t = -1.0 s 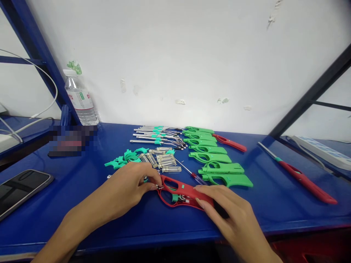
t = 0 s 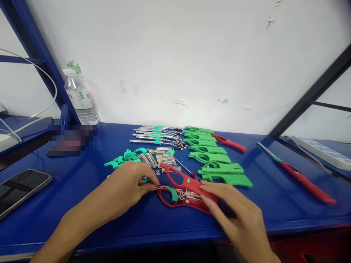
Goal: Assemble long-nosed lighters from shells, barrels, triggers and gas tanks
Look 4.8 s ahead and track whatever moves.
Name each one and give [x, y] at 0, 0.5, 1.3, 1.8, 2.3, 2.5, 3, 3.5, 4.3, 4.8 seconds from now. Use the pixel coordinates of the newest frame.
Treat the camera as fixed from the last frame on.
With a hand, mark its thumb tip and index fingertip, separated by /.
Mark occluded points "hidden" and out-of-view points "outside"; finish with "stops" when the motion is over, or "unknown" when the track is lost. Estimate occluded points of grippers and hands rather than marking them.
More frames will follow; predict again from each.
red long-nosed lighter: [178, 197] [178, 196] [179, 196] [180, 195] [179, 199] [181, 202] [181, 203] [183, 198] [187, 195] [197, 197]
left hand: [157, 184]/[160, 189] [153, 183]/[159, 173] [154, 185]/[160, 187] [155, 184]/[162, 186] [153, 187]/[161, 193] [154, 189]/[159, 198] [137, 192]/[147, 178] [145, 187]/[152, 192] [166, 196]/[170, 188] [173, 197]/[177, 204]
right hand: [208, 197]/[202, 191] [201, 209]/[195, 199] [204, 206]/[194, 193] [205, 204]/[194, 195] [200, 207]/[195, 200] [199, 208]/[197, 205] [198, 209]/[198, 207] [197, 210]/[200, 202] [205, 203]/[208, 200] [211, 203]/[209, 198]

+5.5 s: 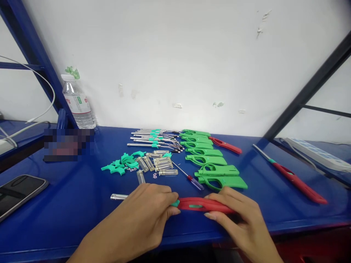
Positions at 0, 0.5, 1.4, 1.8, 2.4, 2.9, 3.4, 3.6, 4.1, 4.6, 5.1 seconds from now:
red long-nosed lighter: [193, 205] [193, 211] [190, 212] [175, 207] [168, 208] [164, 205] [163, 200] [165, 199] [165, 196] [175, 199] [175, 199]
left hand: [174, 207]/[174, 218] [183, 212]/[188, 216] [181, 220]/[193, 211] [173, 220]/[182, 193] [161, 213]/[170, 202] [159, 211]/[169, 194] [157, 205]/[166, 191] [156, 204]/[163, 199] [160, 198]/[162, 189] [162, 178]/[165, 177] [168, 176]/[166, 186]
right hand: [207, 210]/[205, 203] [205, 215]/[204, 194] [206, 212]/[202, 210] [199, 169]/[199, 179] [183, 166]/[180, 163] [181, 160]/[181, 164] [175, 164]/[174, 167] [173, 167]/[173, 170] [169, 171]/[170, 173] [167, 174]/[167, 173] [172, 159]/[176, 166]

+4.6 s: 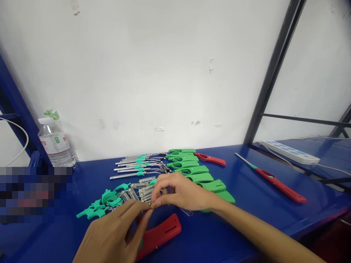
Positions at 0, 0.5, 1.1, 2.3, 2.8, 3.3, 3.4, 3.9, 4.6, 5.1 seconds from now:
small screwdriver with red and purple handle: [185, 210] [185, 210] [173, 198] [177, 161] [184, 170] [173, 186] [173, 186] [172, 187] [171, 192] [173, 194]
left hand: [146, 214]/[150, 211] [149, 212]/[148, 224] [157, 221]/[155, 237] [163, 227]/[163, 236] [161, 214]/[163, 219] [168, 219]/[168, 222] [168, 218]/[168, 221] [166, 218]/[167, 220] [167, 220]/[169, 224] [167, 221]/[170, 227]
right hand: [150, 209]/[150, 207] [155, 189]/[161, 195] [171, 196]/[175, 197] [169, 162]/[172, 160] [182, 146]/[177, 146] [169, 169]/[164, 165] [169, 170]/[163, 165] [169, 174]/[161, 167] [165, 184]/[158, 176] [164, 186]/[155, 179]

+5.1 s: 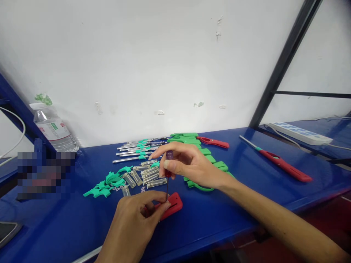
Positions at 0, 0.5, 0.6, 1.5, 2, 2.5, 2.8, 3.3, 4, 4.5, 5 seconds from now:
red long-nosed lighter: [160, 212] [160, 212] [160, 212] [146, 220] [144, 221] [147, 220] [158, 212] [157, 209] [154, 213] stops
small screwdriver with red and purple handle: [168, 174] [171, 175] [172, 176] [174, 176] [174, 175] [173, 175] [172, 175] [171, 178] [175, 185] [175, 183] [178, 187]
left hand: [167, 198]/[170, 204] [167, 198]/[172, 196] [168, 197]/[173, 195] [169, 194]/[176, 191] [169, 192]/[174, 191] [168, 192]/[174, 192] [166, 196]/[172, 192] [158, 209]/[164, 200] [158, 216]/[165, 204] [160, 213]/[167, 202] [160, 214]/[165, 206]
right hand: [161, 167]/[151, 160] [164, 171]/[153, 165] [163, 174]/[156, 169] [161, 175]/[159, 176] [160, 173]/[158, 172] [161, 174]/[158, 174] [162, 174]/[163, 173] [171, 167]/[156, 156] [181, 173]/[166, 167] [179, 173]/[166, 165] [181, 174]/[169, 169]

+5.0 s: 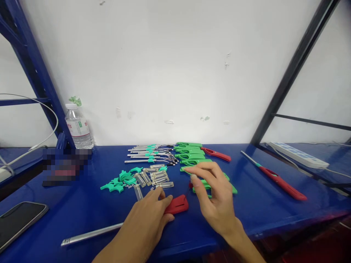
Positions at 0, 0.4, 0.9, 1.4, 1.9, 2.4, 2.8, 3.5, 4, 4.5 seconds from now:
red long-nosed lighter: [167, 207] [167, 207] [167, 207] [167, 207] [167, 207] [168, 207] [168, 207] [170, 207] [159, 208] [171, 189]
small screwdriver with red and purple handle: [191, 186] [190, 186] [190, 184] [190, 184] [188, 183] [186, 184] [189, 182] [189, 179] [184, 182] [184, 182]
left hand: [167, 213]/[171, 207] [167, 212]/[171, 207] [168, 212]/[171, 208] [167, 212]/[172, 207] [167, 212]/[173, 204] [167, 212]/[174, 204] [168, 212]/[174, 204] [168, 213]/[173, 202] [163, 205]/[174, 203] [166, 203]/[184, 198]
right hand: [193, 176]/[184, 170] [194, 180]/[183, 164] [190, 178]/[183, 171] [186, 179]/[182, 172] [192, 176]/[182, 167] [190, 178]/[179, 167] [189, 177]/[183, 168] [188, 178]/[180, 172] [173, 192]/[170, 193] [183, 186]/[174, 165]

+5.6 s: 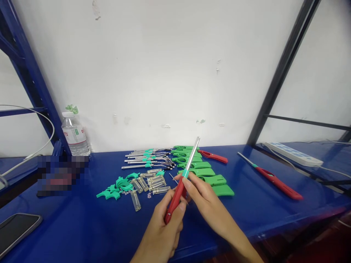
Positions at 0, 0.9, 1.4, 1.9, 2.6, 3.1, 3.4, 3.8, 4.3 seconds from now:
red long-nosed lighter: [179, 190] [177, 189] [178, 192] [186, 195] [236, 184] [253, 181] [257, 185] hidden hidden
empty red lighter shell: [213, 156] [213, 156] [213, 156] [213, 156] [213, 156] [213, 156] [214, 158] [216, 159] [195, 188]
left hand: [190, 198]/[186, 195] [190, 197]/[186, 192] [190, 200]/[178, 187] [197, 206]/[186, 188] [199, 212]/[198, 209] [200, 218]/[201, 226] [200, 222]/[201, 231] [201, 224]/[202, 233] [192, 201]/[184, 185]
right hand: [183, 179]/[177, 188] [179, 181]/[184, 198] [181, 180]/[180, 193] [185, 188]/[183, 191] unknown

